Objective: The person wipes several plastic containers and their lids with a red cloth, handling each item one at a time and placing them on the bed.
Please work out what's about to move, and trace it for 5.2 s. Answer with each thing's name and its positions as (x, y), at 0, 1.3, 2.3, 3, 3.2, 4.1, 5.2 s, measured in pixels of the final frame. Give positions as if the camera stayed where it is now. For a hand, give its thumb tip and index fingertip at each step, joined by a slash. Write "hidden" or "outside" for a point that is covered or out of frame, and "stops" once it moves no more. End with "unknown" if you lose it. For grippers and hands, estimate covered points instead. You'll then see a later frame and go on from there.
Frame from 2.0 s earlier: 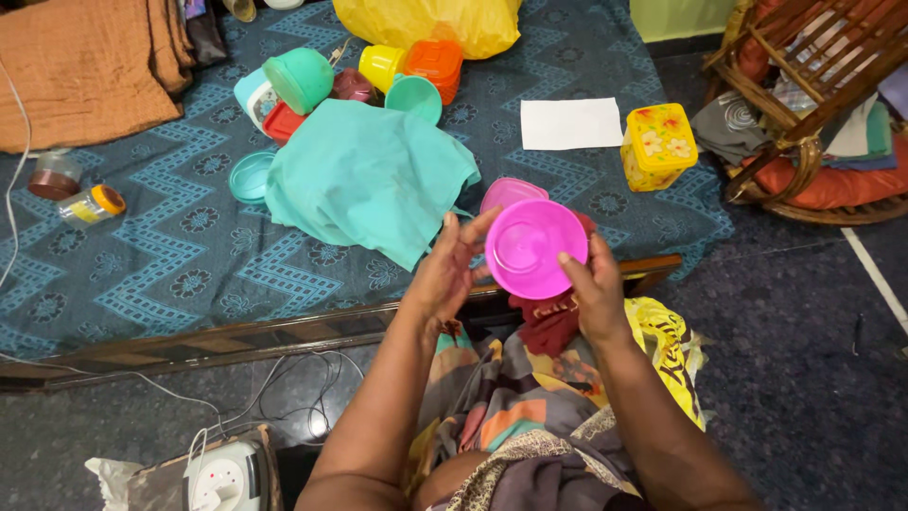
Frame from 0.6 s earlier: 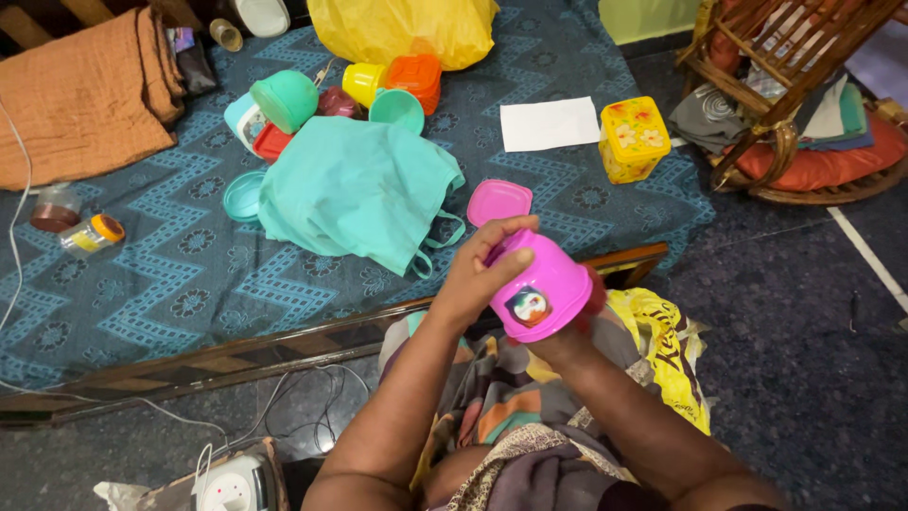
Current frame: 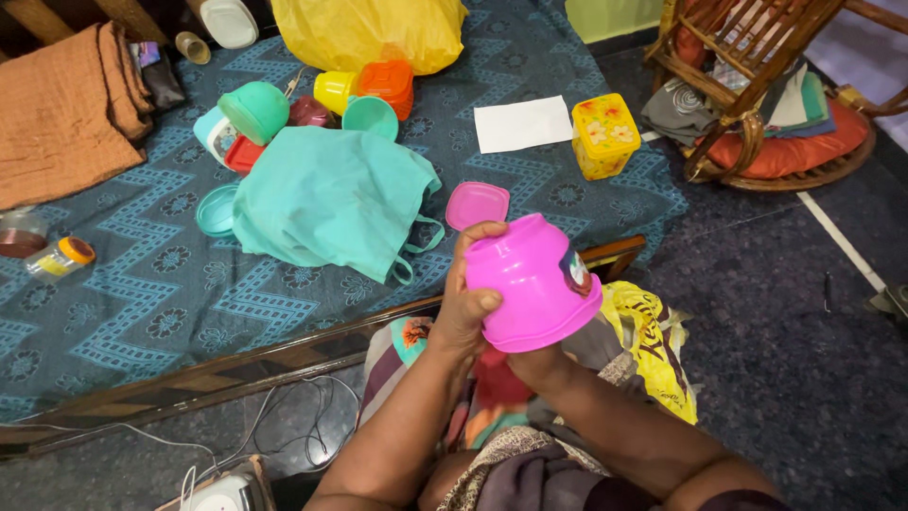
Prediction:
pink plastic container: (533, 284) (501, 252) (499, 291) (507, 282) (506, 292) (472, 263) (486, 311)
red cloth: (497, 380) (555, 319) (577, 356) (561, 372) (578, 362) (534, 288) (463, 242)
left hand: (497, 297)/(501, 228) (490, 279)/(458, 238) (493, 358)/(454, 247) (491, 342)/(466, 227) (489, 358)/(466, 229) (483, 312)/(463, 224) (457, 317)/(483, 289)
right hand: (486, 310)/(479, 284) (575, 272)/(527, 265) (565, 303)/(557, 282) (530, 332)/(522, 315) (565, 317)/(561, 302) (526, 303)/(535, 272) (455, 222)/(451, 232)

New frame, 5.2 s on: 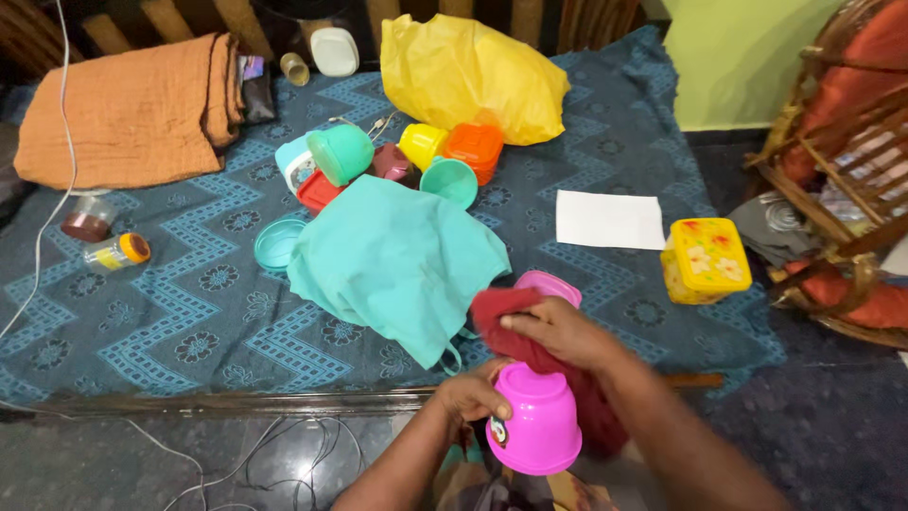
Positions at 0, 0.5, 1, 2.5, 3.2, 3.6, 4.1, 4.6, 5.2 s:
pink plastic container: (535, 419) (513, 402) (516, 389) (500, 397) (533, 400) (540, 405) outside (482, 366) (617, 489)
red cloth: (522, 324) (508, 338) (508, 338) (508, 338) (569, 380) (614, 366) (539, 383) (683, 462) outside
plain yellow plastic bag: (472, 78) (472, 78) (496, 96) (553, 151) stops
left hand: (504, 419)/(535, 390) (486, 391)/(522, 373) (490, 389)/(522, 375) (469, 377)/(509, 361) (483, 379)/(531, 366) (495, 386)/(531, 374) (600, 502)/(632, 459) (401, 367)/(480, 325) outside/(583, 388)
right hand: (522, 313)/(515, 318) (576, 145)/(596, 119) (560, 133)/(567, 122) (618, 235)/(592, 208) (591, 395)/(595, 377) (641, 376)/(644, 372) (605, 407)/(598, 402) (690, 382)/(675, 370) (572, 479)/(566, 458)

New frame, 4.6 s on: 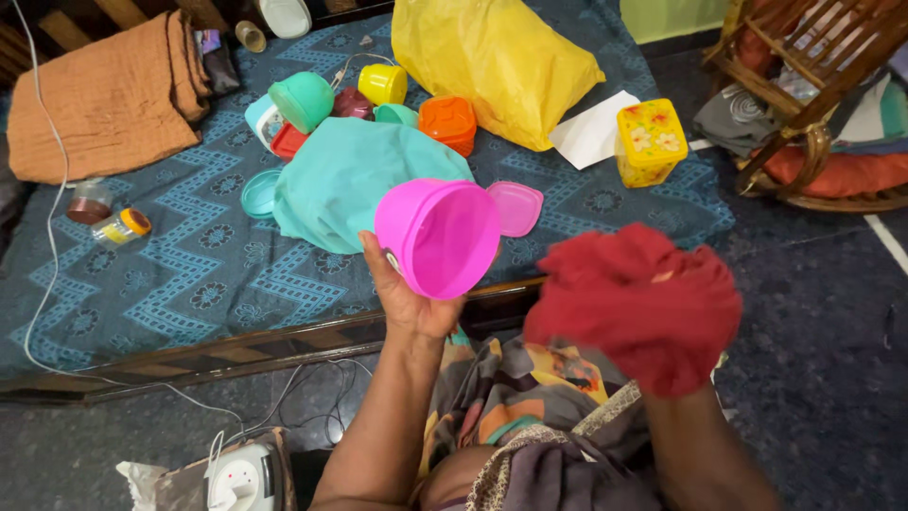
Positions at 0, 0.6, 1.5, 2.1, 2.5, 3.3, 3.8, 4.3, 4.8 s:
pink plastic container: (438, 237) (553, 300) (501, 265) (517, 322) (500, 286) (599, 170) (585, 162) stops
red cloth: (636, 305) (596, 361) (560, 364) (581, 289) (552, 319) (533, 345) (527, 340) (528, 331) (548, 298)
pink square lid: (516, 207) (516, 207) (516, 207) (516, 207) (516, 207) (516, 207) (508, 199) (501, 221) (509, 249)
left hand: (362, 234)/(429, 200) (511, 338)/(520, 231) (489, 313)/(465, 203) (506, 322)/(509, 292) (525, 313)/(505, 289) (591, 209)/(600, 198) (553, 218)/(539, 181) (471, 217)/(473, 208) (484, 243)/(482, 228)
right hand: (613, 214)/(601, 209) (528, 316)/(523, 303) (555, 309)/(537, 301) (547, 282)/(529, 276) (531, 315)/(525, 311) (526, 289)/(507, 300) (523, 295)/(507, 309) (530, 296)/(516, 295) (523, 284)/(524, 256)

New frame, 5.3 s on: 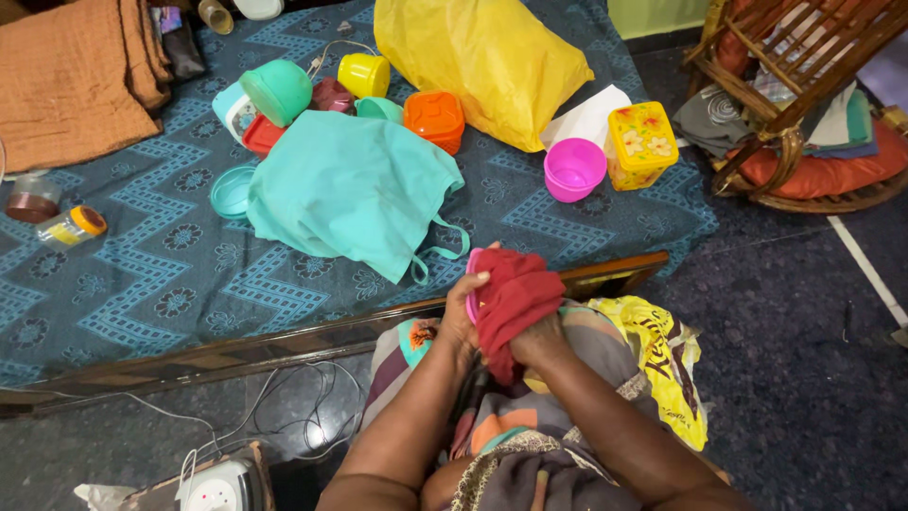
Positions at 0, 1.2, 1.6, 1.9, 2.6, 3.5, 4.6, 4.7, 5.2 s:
red cloth: (514, 302) (545, 300) (544, 306) (556, 310) (552, 308) (524, 310) (531, 323) stops
pink square lid: (472, 284) (496, 189) stops
turquoise cloth bag: (353, 190) (353, 190) (353, 190) (353, 190) (353, 190) (353, 190) (377, 193) (379, 193) (286, 194)
teal round container: (233, 196) (233, 196) (233, 196) (233, 196) (238, 208) (247, 254) (493, 306) stops
teal round lid: (231, 190) (231, 190) (231, 190) (231, 190) (218, 209) (234, 243) (468, 306) stops
left hand: (485, 275)/(498, 244) (448, 190)/(449, 189) (244, 217)/(222, 190) (250, 220)/(245, 182) (229, 220)/(199, 222) (221, 276)/(212, 257) (290, 180)/(273, 172) (285, 180)/(276, 182) (185, 214)/(180, 220)
right hand: (484, 317)/(486, 272) (552, 276)/(536, 278) (537, 283)/(526, 288) (556, 287)/(548, 286) (552, 275)/(537, 278) (516, 275)/(486, 302) (490, 312)/(488, 312) stops

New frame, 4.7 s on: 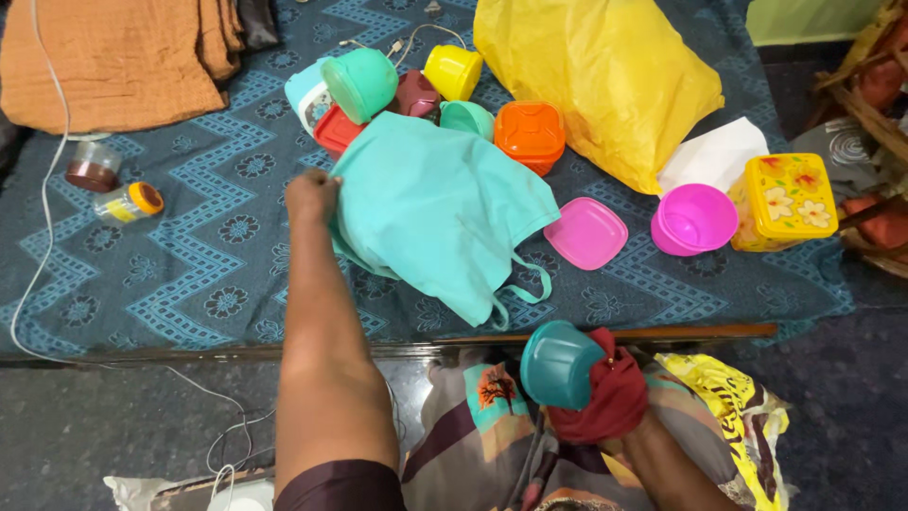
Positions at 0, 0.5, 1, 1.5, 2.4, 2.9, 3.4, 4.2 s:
red cloth: (607, 397) (610, 395) (623, 404) (678, 404) outside outside outside outside
turquoise cloth bag: (443, 207) (342, 201) (321, 222) stops
teal round container: (565, 366) (566, 365) (587, 372) (622, 430) outside outside outside outside
teal round lid: (536, 361) (538, 358) (556, 360) (621, 386) outside outside outside outside
left hand: (342, 182)/(331, 181) (234, 210)/(227, 216) (249, 247)/(217, 249) (550, 333)/(554, 304) outside/(683, 469) outside outside/(704, 486) outside
right hand: (561, 381)/(554, 369) (561, 385)/(558, 366) (568, 390)/(559, 357) (631, 415)/(602, 362) (659, 505)/(673, 442) outside/(643, 504) outside/(666, 479) outside

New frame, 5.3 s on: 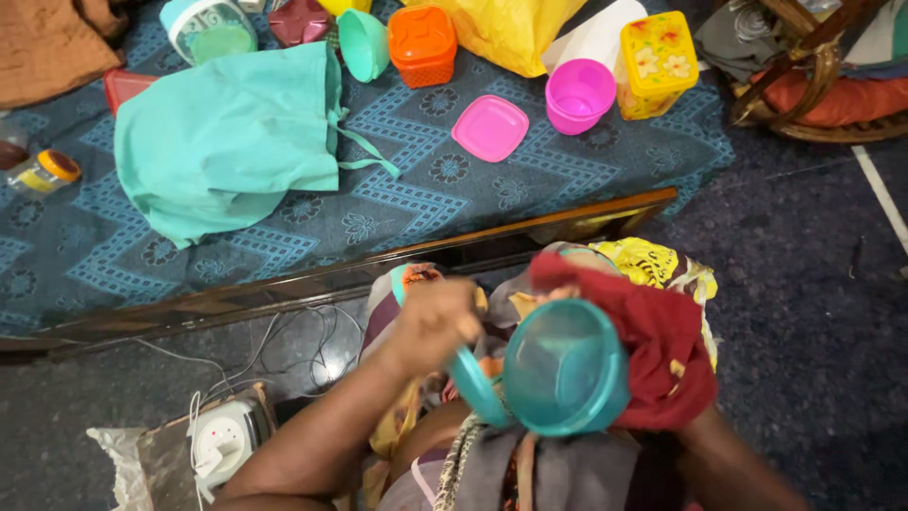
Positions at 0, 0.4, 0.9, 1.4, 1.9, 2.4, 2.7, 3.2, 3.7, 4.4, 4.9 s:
red cloth: (653, 341) (641, 283) (593, 307) (560, 322) (496, 260) (523, 239) (522, 244) (509, 258) (515, 294) (514, 236) (518, 242)
teal round container: (565, 366) (557, 317) (425, 132) (412, 120) stops
teal round lid: (478, 386) (470, 387) (437, 200) (394, 211) (468, 232) (499, 223) (495, 214) (503, 211) (495, 221) (527, 199) (504, 201)
left hand: (480, 330)/(463, 330) (512, 301)/(530, 272) (403, 160)/(389, 157) (377, 153)/(413, 157) (455, 167)/(510, 170) (477, 198)/(528, 168) (487, 211)/(516, 159) (485, 222)/(534, 165) (444, 174)/(501, 162) (482, 193)/(538, 198) (486, 199)/(515, 187)
right hand: (575, 364)/(540, 309) (581, 256)/(543, 235) (572, 281)/(566, 266) (582, 313)/(571, 301) (500, 319)/(471, 261) (502, 280)/(482, 236) (510, 260)/(513, 229) (489, 268)/(517, 203) (527, 287)/(517, 258) (489, 273)/(499, 225) (522, 211)/(535, 177)

